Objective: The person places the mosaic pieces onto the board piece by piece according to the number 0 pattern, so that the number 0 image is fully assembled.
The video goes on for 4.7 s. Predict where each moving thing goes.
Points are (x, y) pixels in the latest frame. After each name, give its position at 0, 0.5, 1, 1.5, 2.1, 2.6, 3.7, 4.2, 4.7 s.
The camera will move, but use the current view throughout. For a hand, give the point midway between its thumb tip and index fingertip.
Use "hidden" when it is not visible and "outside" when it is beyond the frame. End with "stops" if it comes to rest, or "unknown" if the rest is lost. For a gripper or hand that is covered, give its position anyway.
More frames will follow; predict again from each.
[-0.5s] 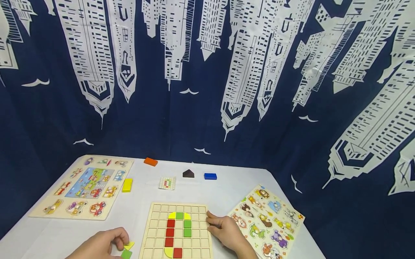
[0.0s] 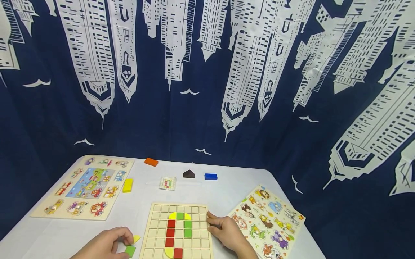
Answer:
green square mosaic tile: (130, 251) (156, 249) (190, 245) (191, 243) stops
yellow quarter-circle mosaic tile: (136, 238) (136, 238) (136, 238) (136, 238) (136, 238) (136, 238) (136, 231) (147, 226) (188, 256)
left hand: (135, 250) (161, 250) (194, 248) (194, 245) (178, 242) (195, 258) (144, 231) (155, 230) outside

